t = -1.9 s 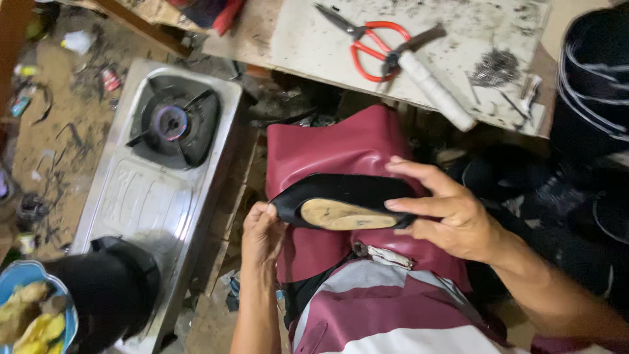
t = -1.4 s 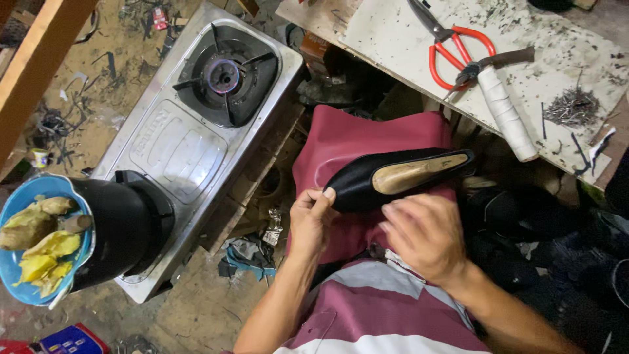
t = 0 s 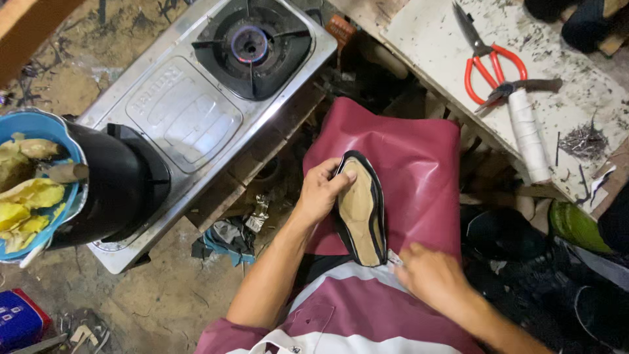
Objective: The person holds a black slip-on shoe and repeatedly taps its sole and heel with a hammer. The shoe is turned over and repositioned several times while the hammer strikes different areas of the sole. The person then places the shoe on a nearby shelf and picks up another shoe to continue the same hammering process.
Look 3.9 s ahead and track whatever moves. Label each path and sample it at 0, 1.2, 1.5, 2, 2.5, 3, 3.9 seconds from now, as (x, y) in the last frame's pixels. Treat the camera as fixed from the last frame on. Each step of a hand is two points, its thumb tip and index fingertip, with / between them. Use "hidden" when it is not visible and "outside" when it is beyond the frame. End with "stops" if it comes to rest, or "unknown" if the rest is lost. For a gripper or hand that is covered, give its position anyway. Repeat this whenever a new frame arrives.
black slip-on shoe on a wooden last: (361, 208) (405, 252) (416, 261) (407, 248) (402, 241) (400, 245) (383, 240)
metal pincers with white-wrapped handles: (395, 259) (440, 263) (461, 276) (453, 243) (438, 241) (441, 245) (420, 241)
left hand: (351, 174)/(355, 169) (409, 237)/(417, 218) (420, 254)/(431, 234) (419, 238)/(429, 205) (409, 214)/(425, 196) (410, 217)/(424, 203) (390, 206)/(397, 191)
right hand: (390, 263)/(401, 253) (441, 274)/(423, 271) (457, 277)/(448, 285) (440, 252)/(447, 267) (428, 245)/(431, 247) (429, 251)/(440, 269) (412, 242)/(413, 252)

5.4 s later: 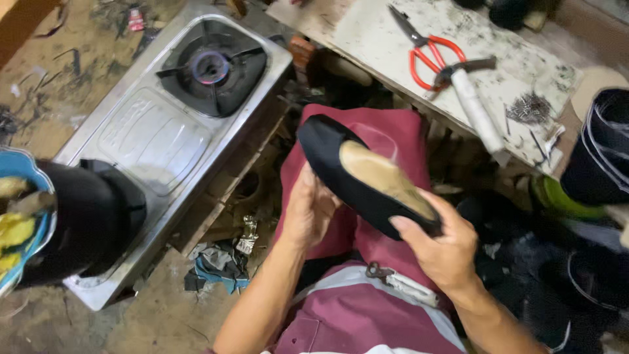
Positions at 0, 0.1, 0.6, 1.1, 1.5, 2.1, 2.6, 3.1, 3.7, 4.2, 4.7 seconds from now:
black slip-on shoe on a wooden last: (369, 179) (357, 180) (361, 202) (362, 206) (370, 265) (373, 271) (373, 273) (387, 164) (364, 182) (364, 184) (359, 178)
metal pincers with white-wrapped handles: (401, 283) (401, 283) (401, 283) (401, 283) (401, 283) (401, 283) (401, 283) (396, 281) (418, 260) (422, 199) (415, 174)
left hand: (311, 162)/(326, 145) (323, 175)/(325, 154) (329, 179)/(342, 171) (329, 181)/(342, 173) (344, 234)/(359, 206) (339, 231)/(340, 233) (331, 242)/(408, 253) (377, 199)/(359, 160) (389, 200)/(382, 172) (392, 201)/(384, 176) (385, 186)/(383, 168)
right hand: (397, 220)/(415, 191) (383, 226)/(403, 192) (379, 260)/(374, 219) (374, 257)/(370, 245) (397, 233)/(389, 222) (414, 241)/(415, 240) (412, 244)/(409, 244) (395, 296)/(403, 274) (432, 261)/(416, 245) (427, 216)/(411, 195) (412, 186)/(405, 182)

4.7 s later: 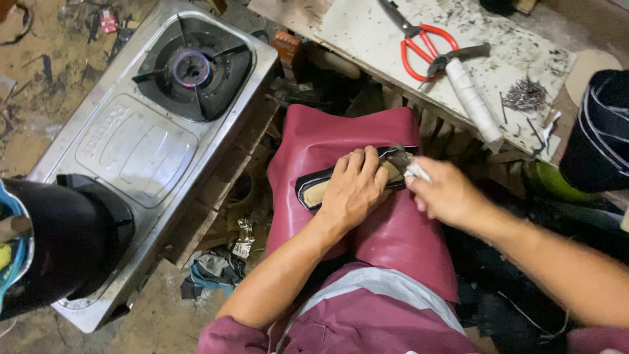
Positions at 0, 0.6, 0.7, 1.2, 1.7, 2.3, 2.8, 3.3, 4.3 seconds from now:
black slip-on shoe on a wooden last: (354, 176) (356, 181) (352, 182) (355, 182) (371, 156) (353, 151) (355, 151) (356, 150) (373, 176)
metal pincers with white-wrapped handles: (413, 170) (417, 185) (425, 182) (400, 191) (439, 194) (346, 211) (344, 199) (349, 197) (445, 177)
left hand: (380, 182)/(378, 164) (383, 192)/(380, 173) (380, 195)/(378, 178) (383, 196)/(381, 174) (404, 156)/(392, 138) (315, 193)/(309, 173) (317, 192)/(314, 171) (326, 184)/(327, 162) (320, 203)/(323, 175)
right hand: (408, 181)/(400, 177) (416, 199)/(417, 200) (421, 188)/(414, 178) (395, 199)/(402, 209) (434, 194)/(421, 185) (347, 218)/(337, 197) (342, 202)/(339, 184) (354, 207)/(363, 203) (463, 151)/(432, 158)

